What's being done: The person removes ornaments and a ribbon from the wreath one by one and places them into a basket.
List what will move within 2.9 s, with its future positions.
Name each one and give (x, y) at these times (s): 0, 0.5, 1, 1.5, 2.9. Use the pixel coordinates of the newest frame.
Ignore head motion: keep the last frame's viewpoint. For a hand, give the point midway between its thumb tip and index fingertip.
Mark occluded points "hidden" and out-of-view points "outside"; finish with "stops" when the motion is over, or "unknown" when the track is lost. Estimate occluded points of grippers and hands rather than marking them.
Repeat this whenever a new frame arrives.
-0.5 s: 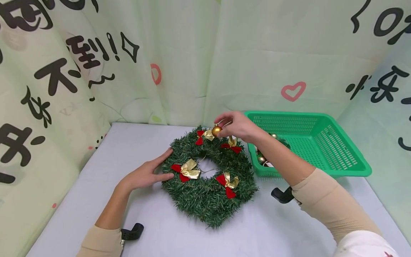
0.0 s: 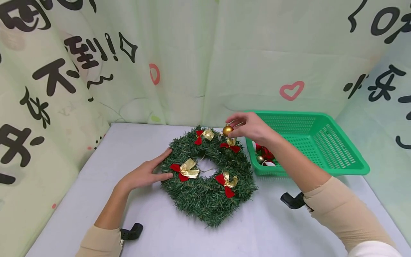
small gold ball ornament: (228, 131) (245, 132) (259, 135) (267, 140) (257, 152)
right hand: (232, 129) (249, 131) (262, 134) (271, 138) unknown

